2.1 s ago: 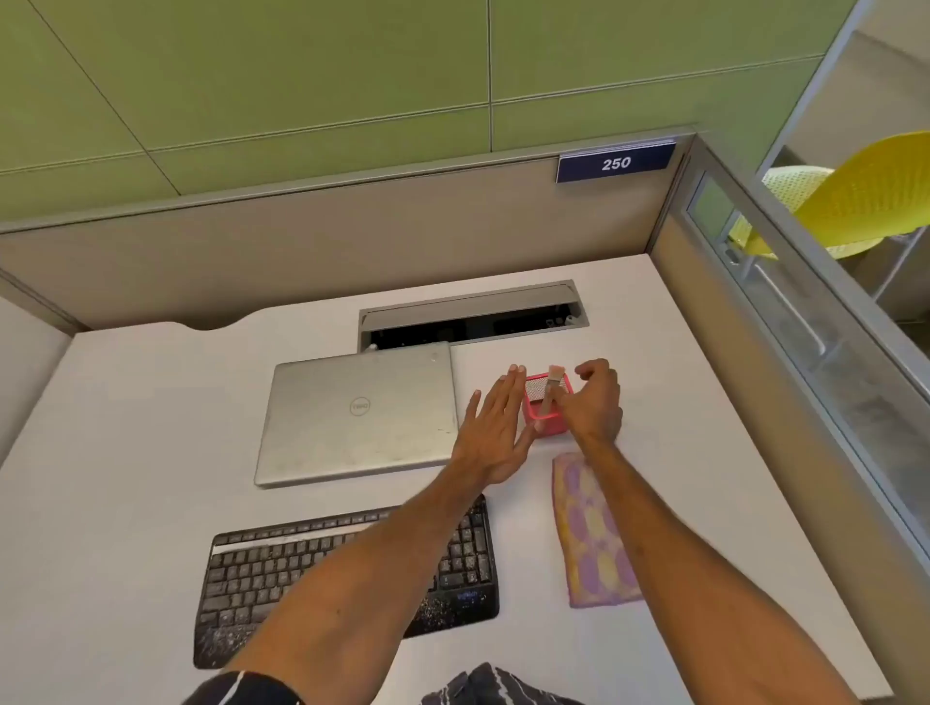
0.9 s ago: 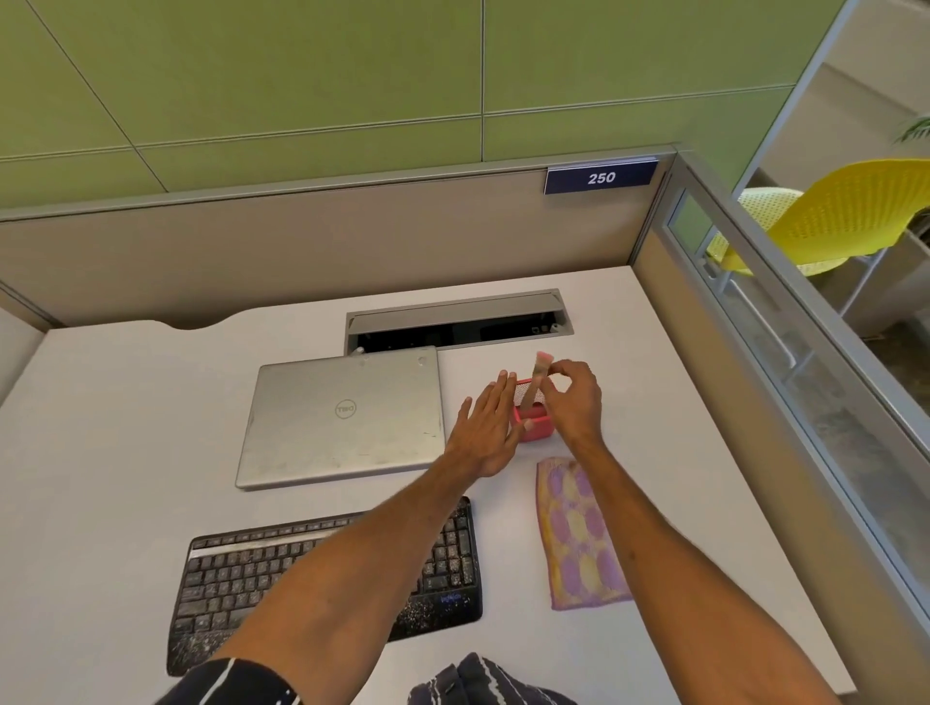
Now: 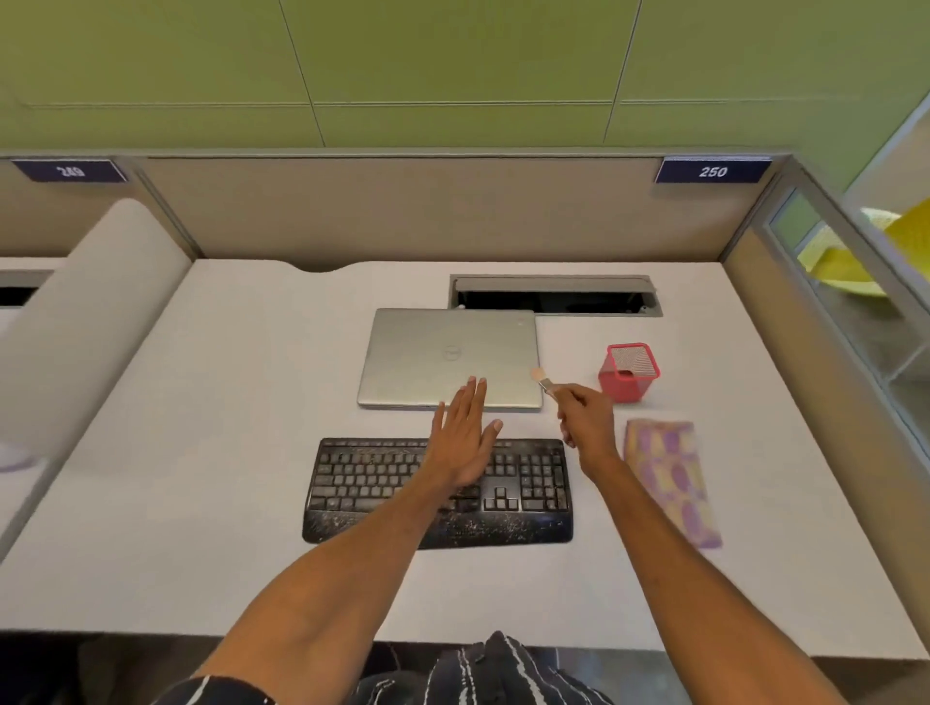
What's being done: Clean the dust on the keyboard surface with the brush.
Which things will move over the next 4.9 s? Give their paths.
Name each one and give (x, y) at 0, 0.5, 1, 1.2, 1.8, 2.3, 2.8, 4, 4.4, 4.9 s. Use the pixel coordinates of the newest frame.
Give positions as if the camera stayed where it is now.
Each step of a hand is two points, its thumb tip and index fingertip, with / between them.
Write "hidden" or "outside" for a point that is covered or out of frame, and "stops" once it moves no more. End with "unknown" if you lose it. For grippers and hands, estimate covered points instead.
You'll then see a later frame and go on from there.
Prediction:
small wooden-handled brush: (557, 392) (446, 430) (375, 444) (363, 447) (344, 430) (330, 419) (324, 431) (339, 414) (325, 431) (343, 423)
left hand: (495, 420)/(480, 382) (384, 453)/(378, 417) (320, 507)/(308, 463) (318, 534)/(293, 470) stops
right hand: (558, 390)/(549, 393) (451, 442)/(447, 443) (378, 446)/(381, 453) (364, 449)/(367, 454) (346, 424)/(344, 439) (329, 415)/(332, 427) (322, 423)/(328, 435) (338, 409)/(341, 418) (323, 425)/(330, 434) (341, 418)/(347, 432)

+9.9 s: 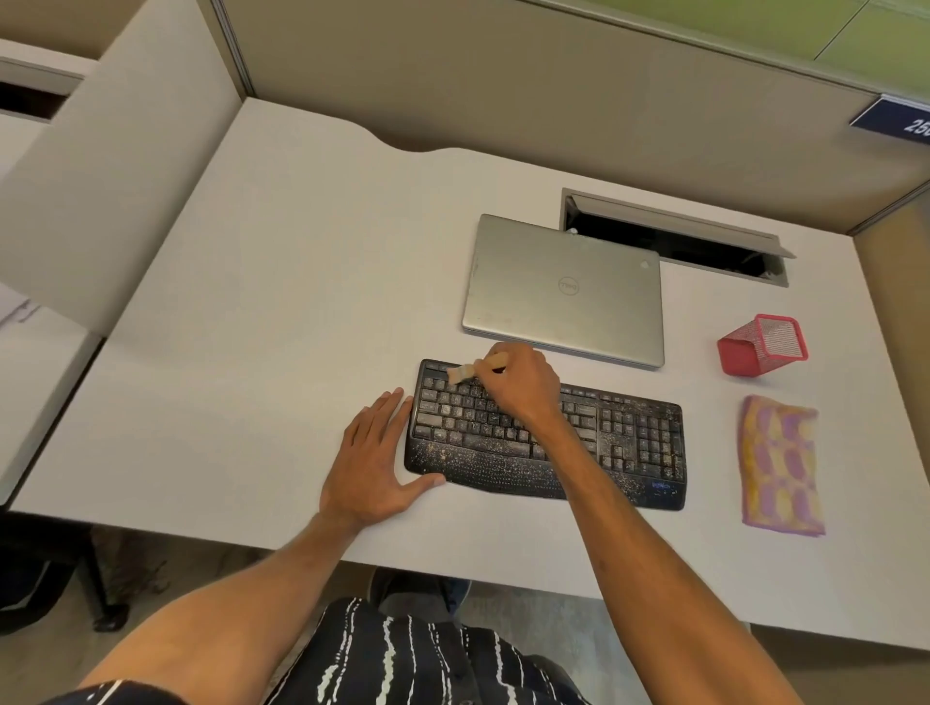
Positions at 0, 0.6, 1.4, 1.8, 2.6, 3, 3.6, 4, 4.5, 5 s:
small wooden-handled brush: (478, 368) (499, 362) (496, 357) (490, 362) (517, 365) (522, 359) (511, 366) (524, 368) stops
right hand: (478, 359)/(483, 373) (499, 354)/(501, 366) (498, 354)/(499, 368) (491, 356)/(494, 369) (517, 360)/(520, 373) (522, 353)/(523, 365) (511, 361)/(516, 375) (524, 361)/(528, 376) stops

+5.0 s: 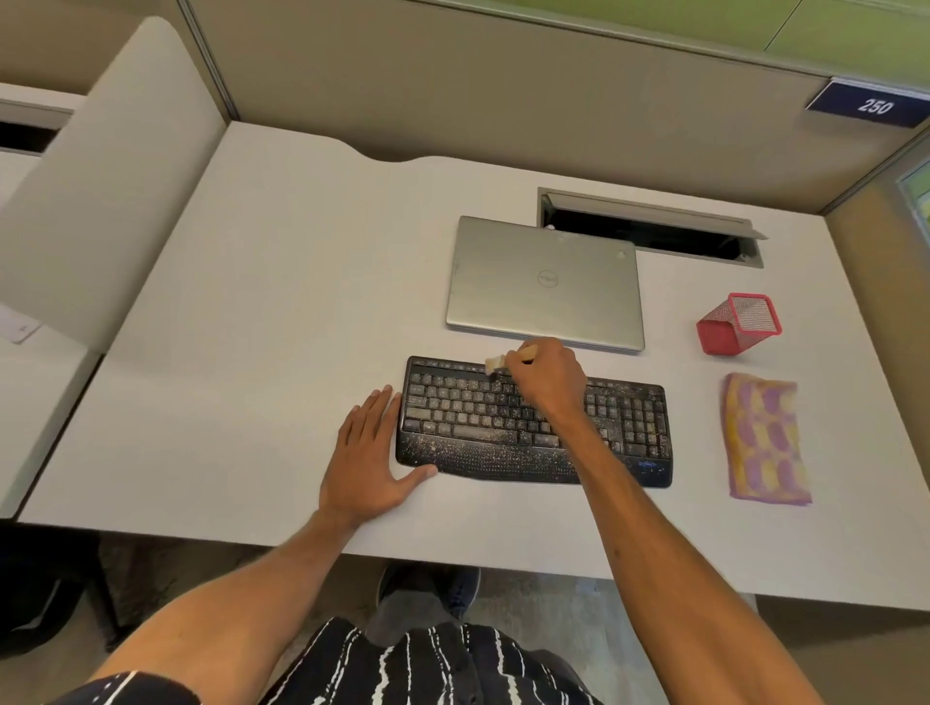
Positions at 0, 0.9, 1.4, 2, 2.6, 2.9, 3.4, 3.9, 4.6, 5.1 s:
small wooden-handled brush: (511, 359) (527, 355) (525, 360) (526, 372) (528, 357) (523, 357) (525, 361) (534, 359) (545, 363) (546, 363)
right hand: (511, 353)/(513, 365) (528, 351)/(531, 363) (525, 356)/(528, 368) (524, 364)/(530, 376) (527, 351)/(529, 361) (521, 354)/(525, 365) (523, 358)/(529, 370) (532, 356)/(535, 367) (543, 358)/(544, 368) (547, 355)/(550, 372)

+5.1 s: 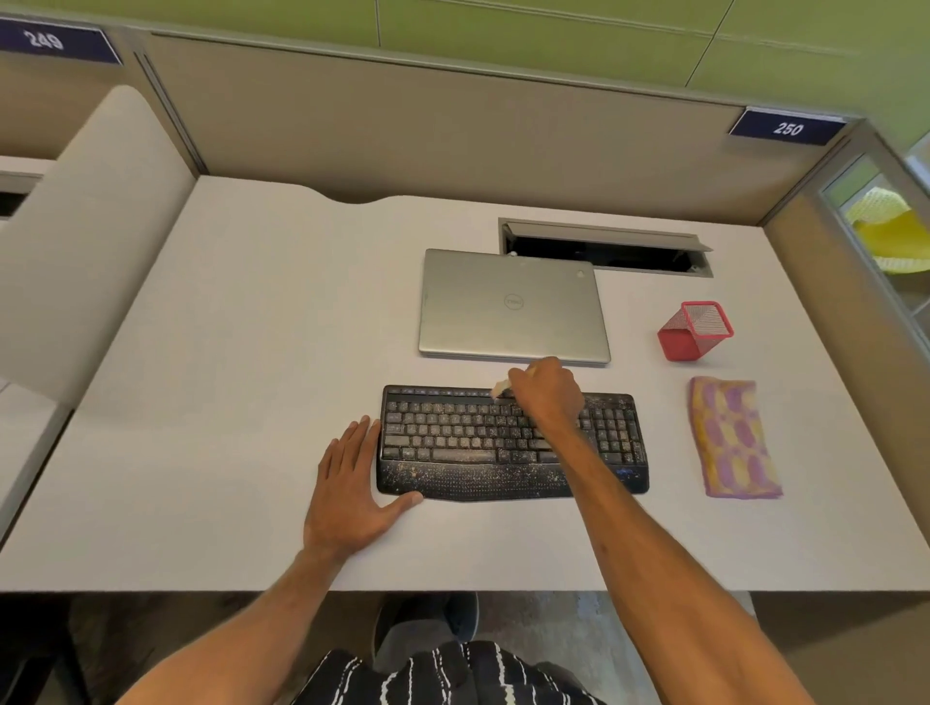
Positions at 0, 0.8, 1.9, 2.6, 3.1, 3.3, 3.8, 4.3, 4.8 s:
small wooden-handled brush: (516, 381) (496, 376) (513, 381) (542, 379) (533, 387) (539, 381) (527, 388) (533, 384) (545, 376)
right hand: (516, 372)/(521, 388) (501, 376)/(500, 376) (515, 376)/(513, 376) (534, 373)/(536, 382) (529, 382)/(532, 386) (532, 378)/(537, 381) (529, 381)/(531, 383) (533, 378)/(536, 381) (546, 374)/(547, 373)

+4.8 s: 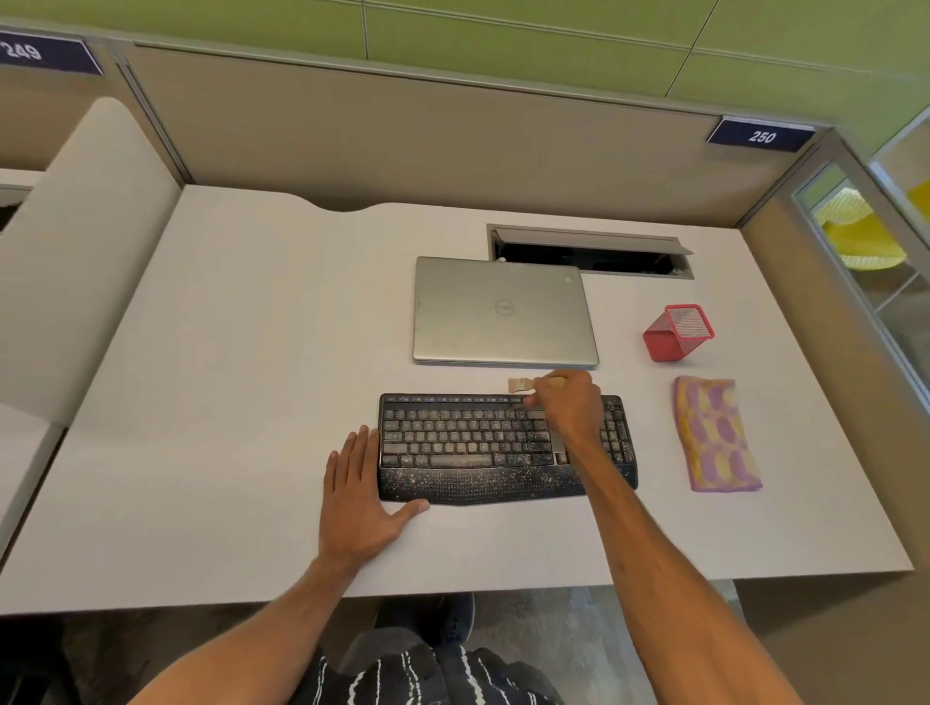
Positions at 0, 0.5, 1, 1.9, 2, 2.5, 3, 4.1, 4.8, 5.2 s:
small wooden-handled brush: (538, 382) (546, 382) (540, 395) (538, 393) (543, 397) (559, 381) (564, 388) (572, 388) (572, 384) (564, 395)
right hand: (539, 380)/(539, 379) (544, 378)/(548, 382) (543, 387)/(544, 393) (540, 387)/(543, 393) (545, 391)/(550, 395) (563, 379)/(564, 382) (567, 382)/(567, 386) (572, 385)/(575, 390) (574, 382)/(575, 386) (567, 392)/(569, 397)

